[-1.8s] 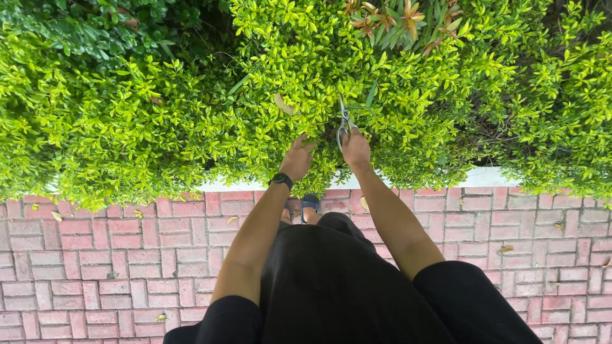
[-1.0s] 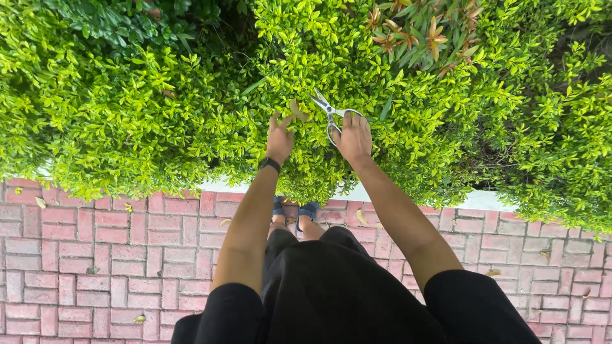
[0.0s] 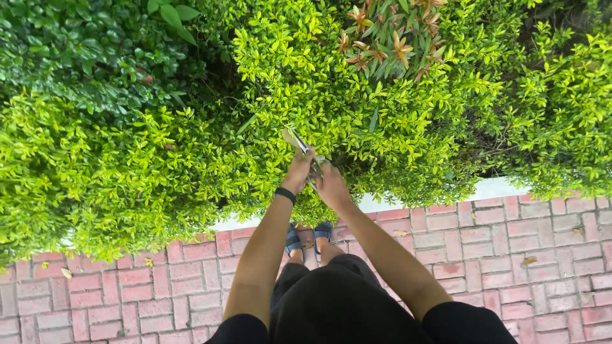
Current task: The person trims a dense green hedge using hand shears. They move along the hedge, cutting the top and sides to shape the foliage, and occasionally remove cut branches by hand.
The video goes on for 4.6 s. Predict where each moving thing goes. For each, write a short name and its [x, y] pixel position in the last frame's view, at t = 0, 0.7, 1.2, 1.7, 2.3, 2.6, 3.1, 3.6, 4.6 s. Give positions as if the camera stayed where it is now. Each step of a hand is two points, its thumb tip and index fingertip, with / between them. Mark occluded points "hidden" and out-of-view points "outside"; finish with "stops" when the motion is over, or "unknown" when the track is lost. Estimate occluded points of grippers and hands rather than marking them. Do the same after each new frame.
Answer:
silver metal hand shears: [308, 155] [304, 173] [317, 173] [318, 171] [320, 172] [319, 173] [322, 172] [333, 180] [435, 165]
left hand: [312, 149]/[312, 148] [308, 171]/[308, 166] [320, 171]/[322, 160] [321, 170]/[323, 159] [324, 170]/[326, 160] [323, 172]/[326, 161] [326, 173]/[328, 161] [337, 177]/[340, 169] [401, 155]/[397, 143]
right hand: [317, 175]/[322, 164] [332, 284]/[331, 267] [341, 270]/[331, 271] [343, 271]/[332, 273] [343, 270]/[333, 271] [340, 267]/[329, 271] [341, 270]/[331, 272] [361, 244]/[360, 246] [431, 175]/[440, 173]

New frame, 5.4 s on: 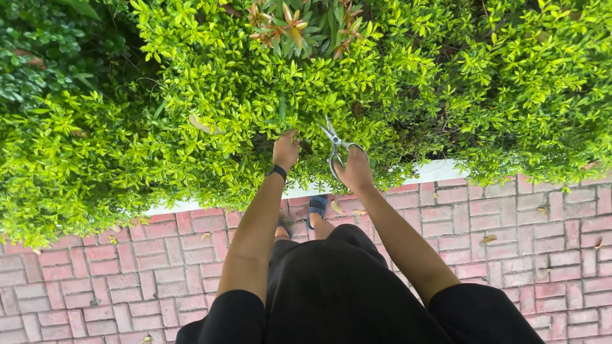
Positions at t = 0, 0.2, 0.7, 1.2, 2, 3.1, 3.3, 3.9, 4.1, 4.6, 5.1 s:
silver metal hand shears: [337, 143] [326, 146] [321, 140] [361, 159] [343, 146] [360, 142] [358, 135] [353, 135] [356, 135] [353, 131] [347, 138]
left hand: [298, 139]/[294, 130] [297, 137]/[295, 127] [298, 135]/[298, 127] [333, 133]/[311, 124] [309, 131]/[311, 130] [327, 110]/[329, 105] [332, 107]/[334, 103] [333, 111]/[332, 108] [324, 112]/[324, 112] [325, 105]/[328, 99] [337, 130]/[337, 125]
right hand: [333, 161]/[350, 148] [328, 161]/[341, 145] [325, 152]/[335, 143] [360, 174]/[375, 164] [347, 161]/[356, 151] [355, 158]/[373, 150] [353, 150]/[371, 143] [352, 148]/[363, 144] [350, 151]/[369, 147] [352, 148]/[367, 138] [349, 153]/[358, 149]

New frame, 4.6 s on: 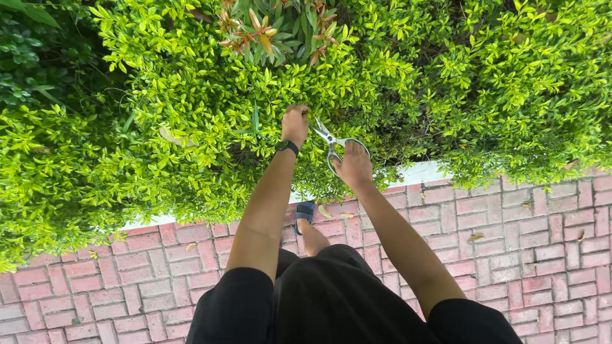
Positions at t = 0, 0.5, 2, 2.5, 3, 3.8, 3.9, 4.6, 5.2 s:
silver metal hand shears: [333, 140] [328, 148] [324, 93] [315, 0] outside outside outside outside outside
left hand: [304, 114]/[306, 108] [317, 140]/[317, 134] [268, 58]/[260, 44] outside outside outside outside outside outside
right hand: [333, 158]/[347, 147] [331, 164]/[340, 159] [323, 117]/[336, 111] [315, 31]/[336, 21] [303, 13]/outside outside outside outside outside

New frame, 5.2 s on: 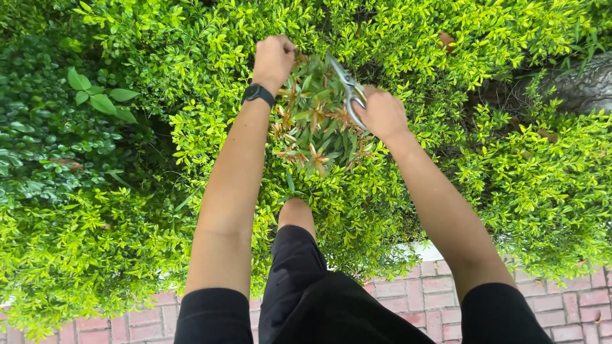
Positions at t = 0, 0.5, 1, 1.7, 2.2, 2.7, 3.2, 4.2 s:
silver metal hand shears: [349, 84] [360, 137] [347, 176] [346, 174] [349, 177] [362, 181] [360, 175] [374, 161]
left hand: [291, 50]/[294, 48] [276, 131]/[277, 116] [313, 213]/[313, 204] [322, 158]/[322, 155] [318, 156]/[318, 152] [325, 170]/[335, 157] [319, 168]/[327, 155] [315, 165]/[324, 152]
right hand: [352, 103]/[367, 100] [357, 157]/[372, 146] [348, 195]/[364, 179] [349, 194]/[365, 178] [351, 194]/[363, 189] [351, 188]/[368, 193] [350, 179]/[361, 189] [372, 157]/[369, 174]

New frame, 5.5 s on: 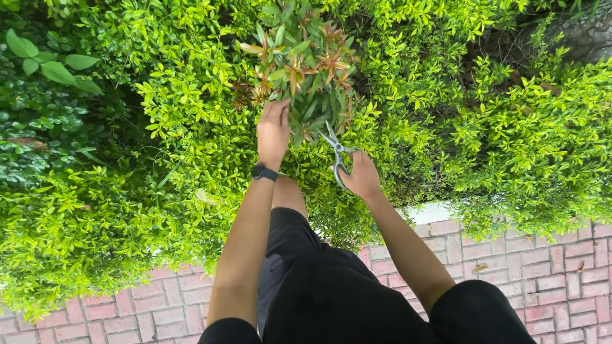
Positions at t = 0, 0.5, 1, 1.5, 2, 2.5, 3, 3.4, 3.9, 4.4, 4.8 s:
silver metal hand shears: [338, 149] [327, 175] [287, 150] [285, 157] [265, 131] [259, 117] [262, 123] [283, 153] [352, 165] [358, 180] [372, 221]
left hand: [285, 109]/[287, 100] [257, 131]/[246, 110] [259, 124]/[262, 121] [244, 122]/[245, 119] [244, 117]/[244, 106] [246, 117]/[242, 93] [247, 114]/[250, 103] [244, 119]/[247, 108] [291, 137]/[292, 124] [312, 187]/[312, 179] [316, 206]/[317, 200]
right hand: [335, 167]/[352, 154] [328, 180]/[326, 189] [291, 148]/[288, 168] [284, 157]/[289, 174] [263, 125]/[263, 149] [255, 111]/[258, 138] [255, 120]/[263, 138] [285, 151]/[280, 171] [346, 173]/[347, 178] [353, 183]/[353, 193] [366, 229]/[371, 226]

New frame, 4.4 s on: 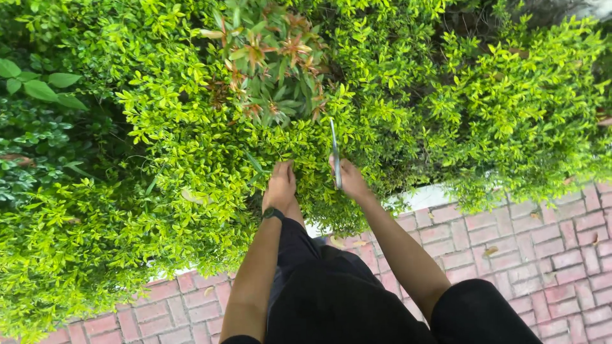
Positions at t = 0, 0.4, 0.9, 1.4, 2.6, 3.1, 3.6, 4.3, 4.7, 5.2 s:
silver metal hand shears: [336, 158] [355, 197] [339, 229] [308, 238] [245, 90] [234, 89] [236, 113] [298, 232] [303, 234] [343, 244]
left hand: [291, 170]/[291, 163] [298, 190]/[298, 184] [297, 216]/[297, 209] [289, 241]/[290, 233] [222, 45]/[220, 36] [220, 62]/[220, 59] [211, 69]/[209, 65] [264, 245]/[261, 231] [280, 259]/[279, 248] [341, 245]/[343, 246]
right hand: [330, 160]/[333, 172] [349, 205]/[356, 204] [342, 241]/[350, 237] [310, 252]/[312, 251] [251, 83]/[240, 114] [241, 82]/[229, 112] [240, 115]/[240, 138] [300, 234]/[299, 240] [309, 251]/[317, 239] [345, 268]/[354, 256]

